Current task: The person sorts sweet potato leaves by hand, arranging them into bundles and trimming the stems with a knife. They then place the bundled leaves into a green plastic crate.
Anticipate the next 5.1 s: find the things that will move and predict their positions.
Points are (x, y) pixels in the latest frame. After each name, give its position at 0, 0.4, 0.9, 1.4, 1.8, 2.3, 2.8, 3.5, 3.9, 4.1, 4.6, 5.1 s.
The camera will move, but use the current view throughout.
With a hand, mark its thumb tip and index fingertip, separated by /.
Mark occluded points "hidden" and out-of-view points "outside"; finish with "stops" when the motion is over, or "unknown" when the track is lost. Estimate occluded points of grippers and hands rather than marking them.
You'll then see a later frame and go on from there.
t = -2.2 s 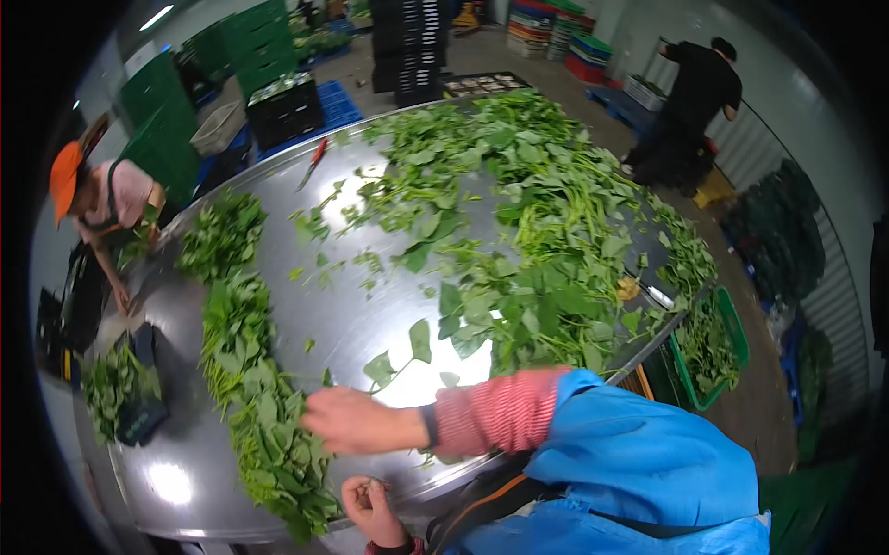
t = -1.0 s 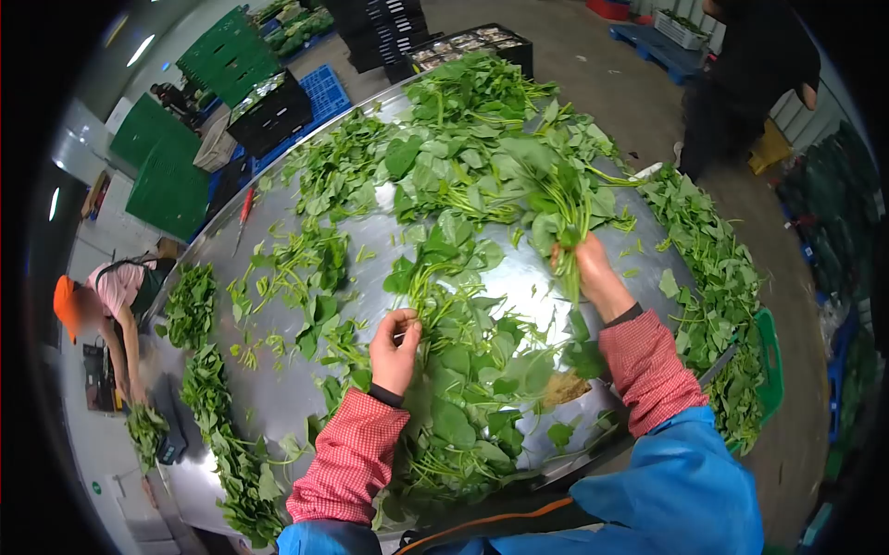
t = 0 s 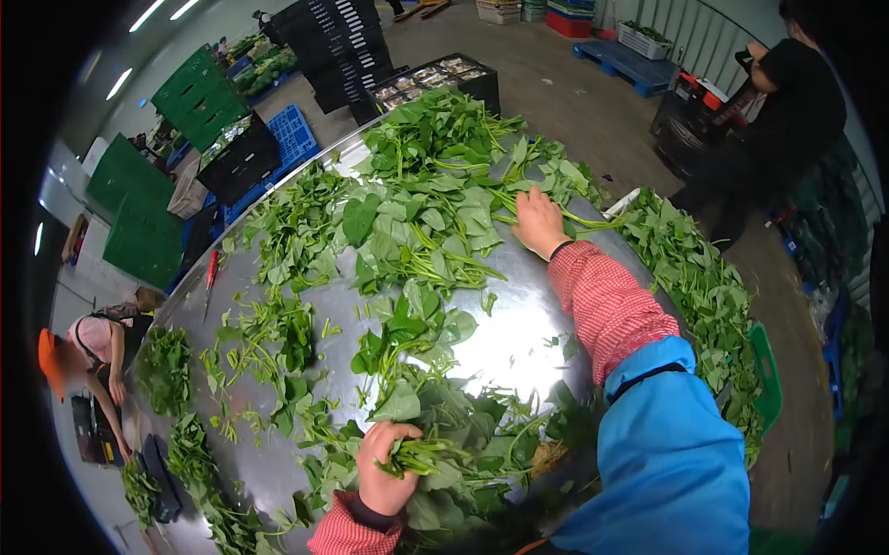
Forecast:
white-handled knife: (598, 472) (598, 472) (598, 472) (598, 472) (598, 472) (598, 472) (598, 472) (598, 472) (598, 456) (598, 448) outside hidden
large bunch of sweet potato leaves: (433, 441) (400, 441) (406, 459) (419, 456) (398, 454) (401, 463) (386, 475) (405, 492) (385, 543) (405, 551) (423, 549) (396, 552)
left hand: (416, 452)/(412, 438) (371, 414)/(366, 400) (354, 426)/(358, 414) (388, 413)/(388, 398) (388, 443)/(375, 426) (390, 469)/(373, 448) (388, 485)/(367, 466) (438, 524)/(460, 501) (371, 533)/(369, 514) (393, 538)/(396, 524) (420, 541)/(423, 523) (389, 546)/(387, 528)
right hand: (521, 215)/(523, 209) (557, 204)/(545, 213) (547, 250)/(536, 259) (404, 428)/(405, 417) (455, 272)/(458, 258) (514, 256)/(518, 257) (508, 288)/(502, 283) (480, 519)/(472, 512) (581, 464)/(582, 461) (609, 454)/(609, 447) outside (480, 528)/(480, 522)

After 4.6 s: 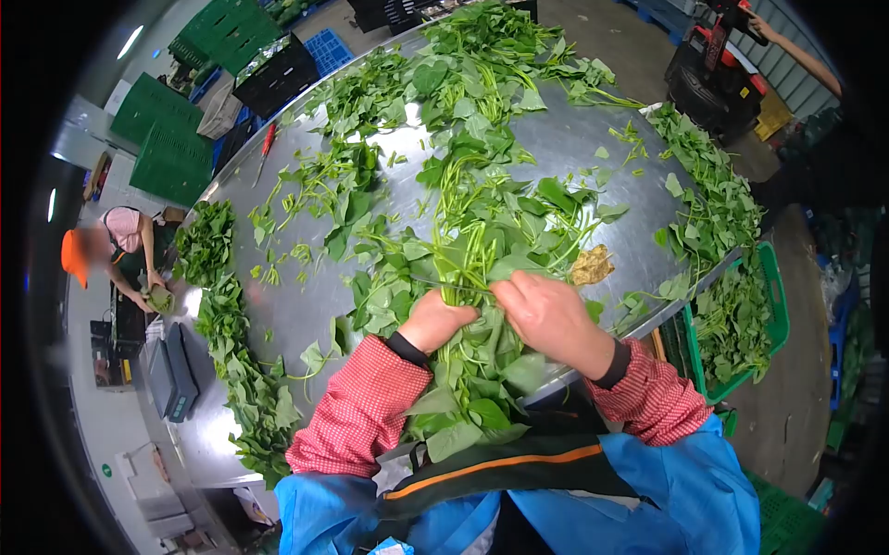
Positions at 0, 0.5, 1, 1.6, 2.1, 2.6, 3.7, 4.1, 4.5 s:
white-handled knife: (472, 287) hidden hidden hidden (602, 176) (581, 245) (615, 265) stops
large bunch of sweet potato leaves: (469, 347) (446, 337) (266, 371) (361, 353) (405, 218) (481, 278) stops
sorted bundle of sweet potato leaves: hidden hidden hidden hidden hidden hidden (416, 276) (325, 347) (384, 330)
pile of loose leaves and trimmings: (528, 236) (528, 236) (528, 236) (568, 195) (701, 151) hidden hidden hidden hidden
left hand: (475, 313)/(478, 297) (448, 304)/(449, 283) (259, 337)/(248, 321) (362, 322)/(353, 304) (456, 247)/(457, 214) (458, 369)/(451, 323) (418, 314)/(421, 312) (351, 363)/(352, 367) (370, 347)/(375, 351)
right hand: (514, 303)/(512, 297) (539, 280)/(540, 271) (419, 417)/(416, 410) (531, 232)/(532, 216) (616, 192)/(617, 185) (592, 246)/(601, 224) (438, 333)/(447, 326) (456, 387)/(461, 381) (461, 291)/(473, 293)

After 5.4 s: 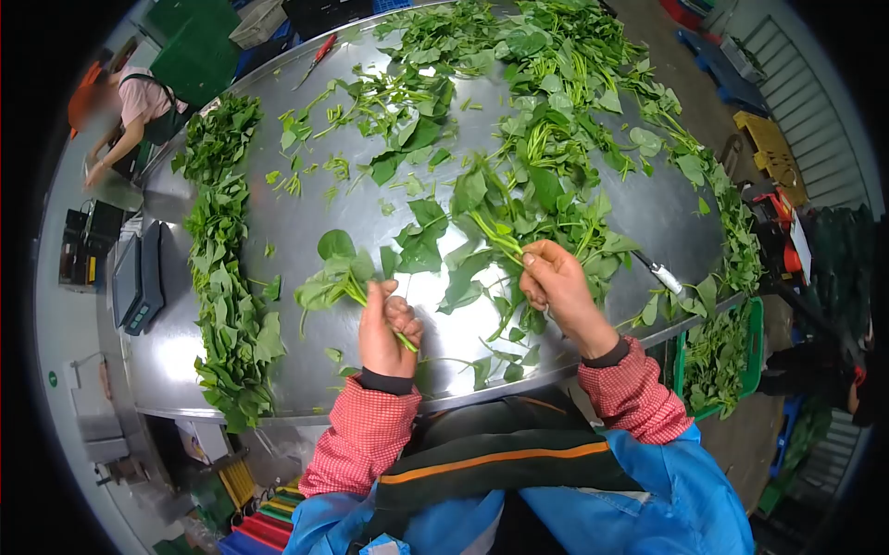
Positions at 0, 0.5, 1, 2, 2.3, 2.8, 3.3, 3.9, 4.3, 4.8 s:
sorted bundle of sweet potato leaves: (354, 284) (387, 280) (332, 286) (432, 261) (424, 242) (354, 249) (327, 277) (389, 286) (388, 261) (387, 255)
left hand: (371, 286)/(390, 286) (423, 300)/(428, 294) (362, 293)/(366, 293) (446, 284)/(451, 282) (451, 263)/(456, 258) (389, 256)/(393, 256) (359, 278)/(367, 280) (410, 305)/(426, 308) (419, 284)/(424, 283) (418, 266)/(412, 266)
right hand: (525, 257)/(521, 261) (448, 327)/(458, 323) (476, 350)/(492, 341) (571, 250)/(574, 252) (549, 265)/(557, 258) (507, 343)/(511, 328) (452, 319)/(461, 316) (544, 270)/(554, 273) (540, 288)/(547, 279) (496, 336)/(502, 324)

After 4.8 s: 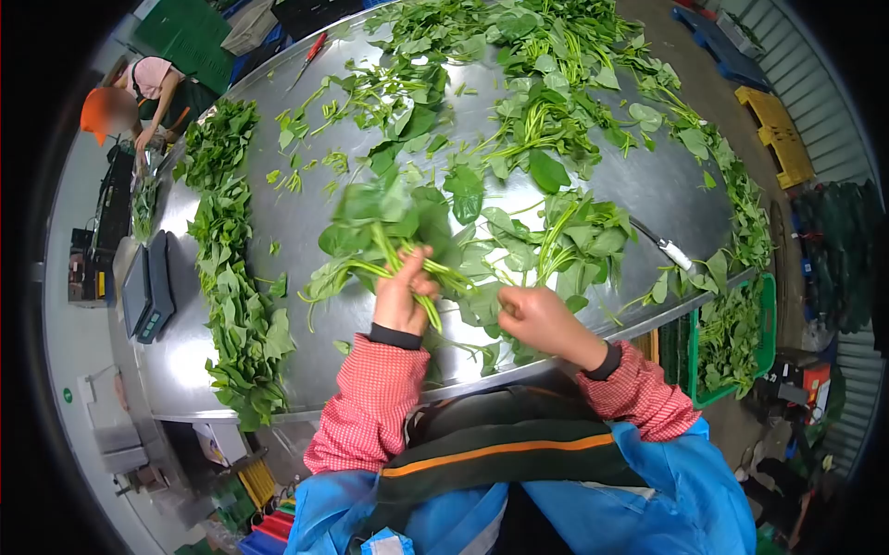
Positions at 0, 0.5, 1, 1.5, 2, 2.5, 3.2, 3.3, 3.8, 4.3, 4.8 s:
sorted bundle of sweet potato leaves: (386, 243) (369, 250) (375, 255) (406, 247) (431, 224) (365, 236) (426, 250) (426, 247) (444, 243) (398, 246) (405, 235)
left hand: (417, 251)/(412, 252) (402, 258)/(404, 260) (399, 268)/(416, 264) (432, 279)/(439, 284) (487, 261)/(486, 253) (393, 245)/(401, 256) (449, 277)/(461, 280) (443, 270)/(454, 277) (493, 283)/(484, 279) (440, 260)/(437, 262) (433, 259)/(437, 261)
right hand: (501, 319)/(506, 306) (455, 299)/(468, 294) (439, 309)/(447, 297) (551, 255)/(561, 257) (522, 269)/(539, 261) (505, 325)/(517, 321) (556, 270)/(569, 279) (571, 257)/(576, 265) (511, 291)/(525, 293) (517, 325)/(528, 322) (581, 243)/(578, 249)

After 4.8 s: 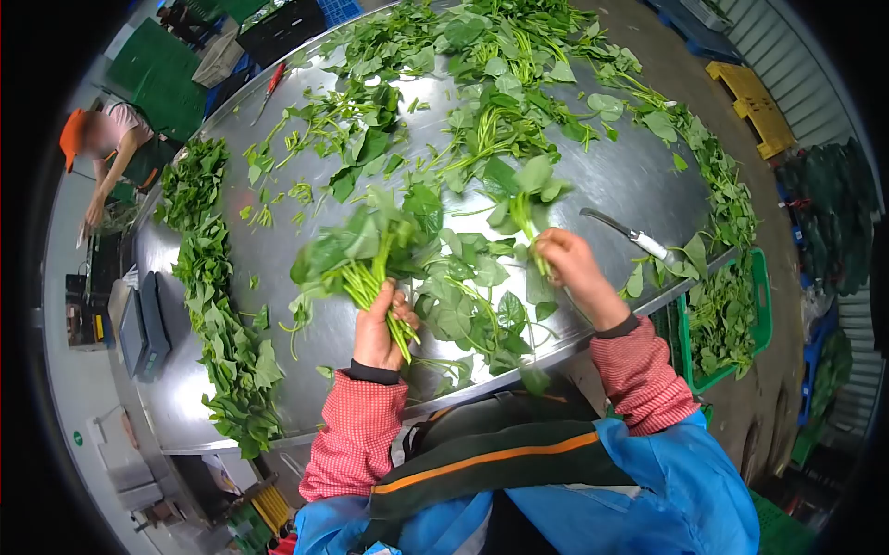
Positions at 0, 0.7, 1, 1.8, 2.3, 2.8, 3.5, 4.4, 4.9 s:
sorted bundle of sweet potato leaves: (358, 264) (385, 261) (368, 260) (364, 288) (346, 253) (369, 256) (347, 280) (335, 265) (348, 265)
left hand: (387, 283)/(393, 285) (423, 279)/(424, 278) (411, 286)/(413, 286) (392, 309)/(397, 307) (399, 292)/(395, 282) (403, 283)/(402, 279) (377, 304)/(380, 307) (356, 281)/(364, 283) (378, 273)/(384, 277)
right hand: (536, 249)/(536, 256) (464, 326)/(480, 323) (485, 284)/(494, 291) (489, 315)/(500, 304) (496, 266)/(490, 261) (540, 241)/(540, 229) (474, 219)/(475, 211) (504, 188)/(503, 181) (509, 202)/(511, 201)

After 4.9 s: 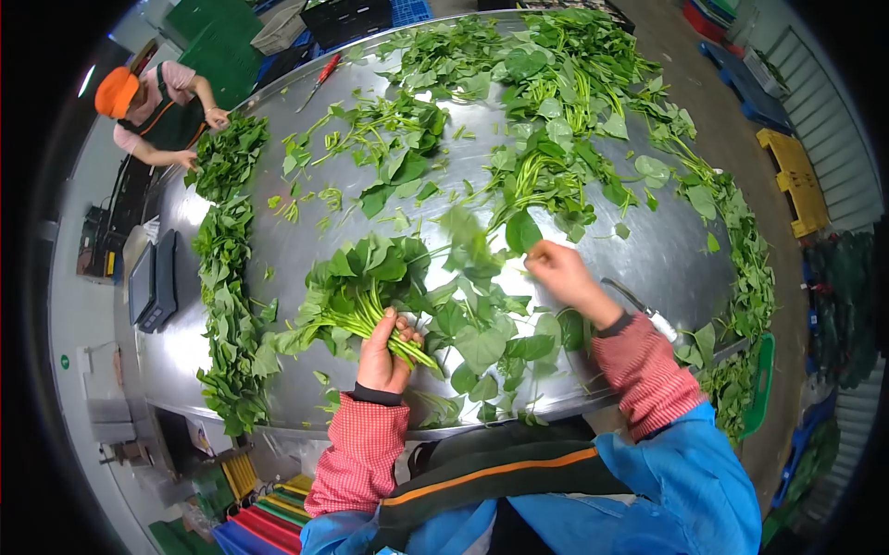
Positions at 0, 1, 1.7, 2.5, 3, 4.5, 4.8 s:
sorted bundle of sweet potato leaves: (361, 298) (422, 317) (425, 323) (380, 362) (338, 324) (196, 331) (210, 336)
left hand: (389, 313)/(393, 317) (462, 348)/(462, 339) (462, 343)/(455, 336) (387, 364)/(375, 350) (337, 380)/(337, 361) (200, 359)/(196, 354) (207, 355)/(204, 353)
right hand: (533, 263)/(535, 263) (470, 327)/(470, 320) (491, 384)/(504, 374) (481, 378)/(485, 363) (320, 456)/(292, 427) (198, 331)/(189, 312) (213, 334)/(205, 318)

